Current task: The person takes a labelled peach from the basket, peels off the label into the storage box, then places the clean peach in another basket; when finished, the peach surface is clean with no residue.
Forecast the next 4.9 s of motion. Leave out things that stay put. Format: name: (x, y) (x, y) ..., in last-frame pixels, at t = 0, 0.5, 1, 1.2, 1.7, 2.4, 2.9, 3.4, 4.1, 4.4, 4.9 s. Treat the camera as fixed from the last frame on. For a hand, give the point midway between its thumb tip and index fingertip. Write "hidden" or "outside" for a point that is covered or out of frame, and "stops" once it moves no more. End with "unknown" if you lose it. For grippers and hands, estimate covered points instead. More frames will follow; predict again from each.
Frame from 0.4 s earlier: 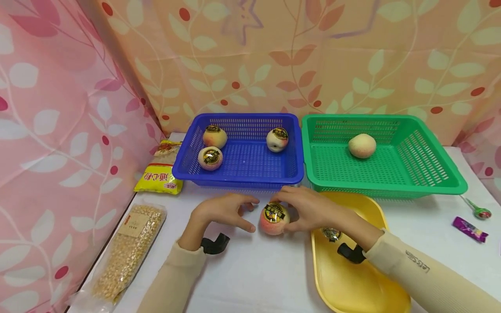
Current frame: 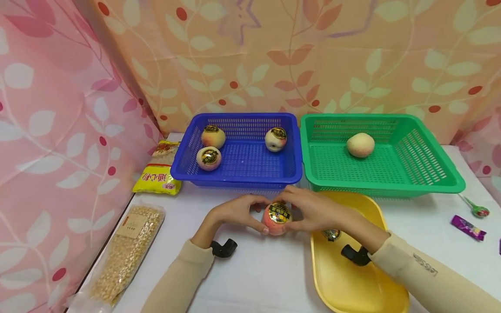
round black and gold label: (279, 213) (288, 224) (283, 222) (282, 220) (290, 204) (329, 223) (332, 254) (328, 258) stops
right hand: (277, 217) (280, 216) (276, 214) (277, 212) (296, 203) (330, 214) (335, 250) (334, 250) (346, 224) (368, 192) (424, 161)

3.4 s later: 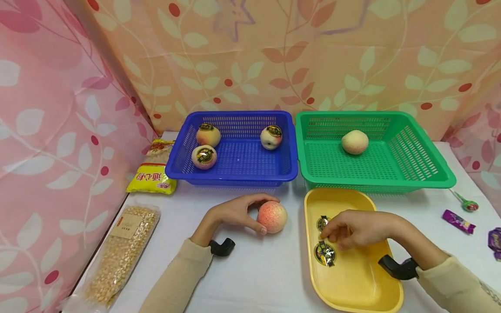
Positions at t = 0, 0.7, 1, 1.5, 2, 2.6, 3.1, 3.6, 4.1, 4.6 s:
pink-blushed peach: hidden (271, 218) (272, 219) (274, 222) (277, 206) (312, 155) (335, 126) (344, 124) (341, 133) (336, 138)
right hand: (330, 246) (341, 221) (363, 189) (416, 157) (426, 160) stops

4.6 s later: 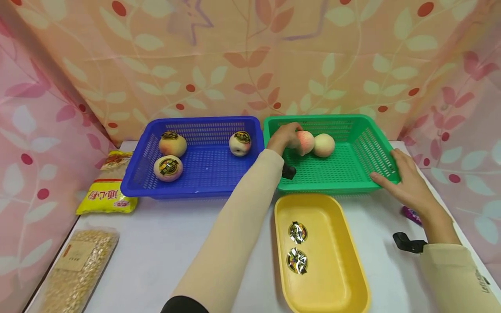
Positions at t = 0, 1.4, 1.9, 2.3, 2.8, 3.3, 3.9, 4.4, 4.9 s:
pink-blushed peach: (304, 143) (314, 145) (312, 143) (308, 144) (300, 147) stops
left hand: (303, 142) (309, 144) (308, 141) (308, 136) (306, 133) (298, 117) (259, 127) (204, 141) (151, 150)

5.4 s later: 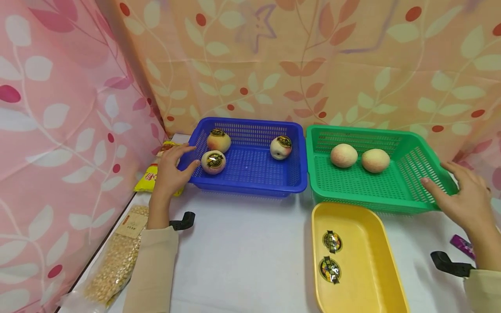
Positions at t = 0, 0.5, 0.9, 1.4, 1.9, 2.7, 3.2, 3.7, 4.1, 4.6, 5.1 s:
pale yellow-pink peach: (280, 148) (280, 148) (280, 148) (280, 148) (280, 148) (279, 148) (277, 149) (275, 150) (275, 152) (272, 151) (268, 142)
round black and gold label: (284, 142) (284, 142) (284, 142) (284, 142) (284, 142) (283, 141) (278, 143) (275, 145) (274, 147) (272, 145) (268, 137)
left hand: (194, 154) (189, 160) (186, 162) unknown
right hand: (437, 171) (407, 159) (359, 146) (303, 136) (286, 126) (282, 143) (277, 145) (276, 148) (275, 149) (272, 148) (269, 140)

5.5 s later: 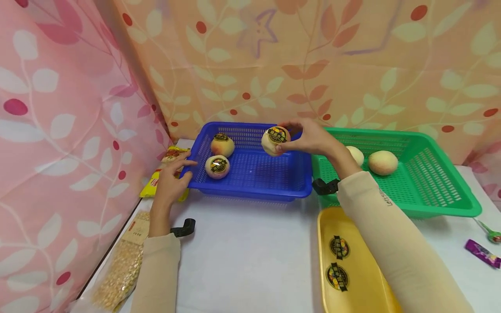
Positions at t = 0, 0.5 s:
pale yellow-pink peach: (276, 141) (286, 148)
round black and gold label: (277, 135) (288, 142)
right hand: (276, 139) (286, 147)

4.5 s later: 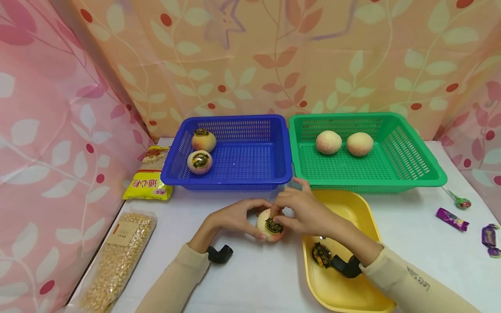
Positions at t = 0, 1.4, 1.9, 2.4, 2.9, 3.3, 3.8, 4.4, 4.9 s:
pale yellow-pink peach: (271, 225) (270, 224) (270, 224) (270, 224) (270, 223) (271, 224) (270, 224) (273, 230) (292, 180)
round black and gold label: (273, 225) (327, 220) (331, 221) stops
left hand: (270, 227) (270, 225) (270, 225) (270, 225) (270, 225) (270, 225) (269, 225) (272, 231) (292, 181)
right hand: (273, 221) (332, 215) (334, 217) (344, 218) (338, 214) (340, 207) (362, 184) (407, 158) (410, 160)

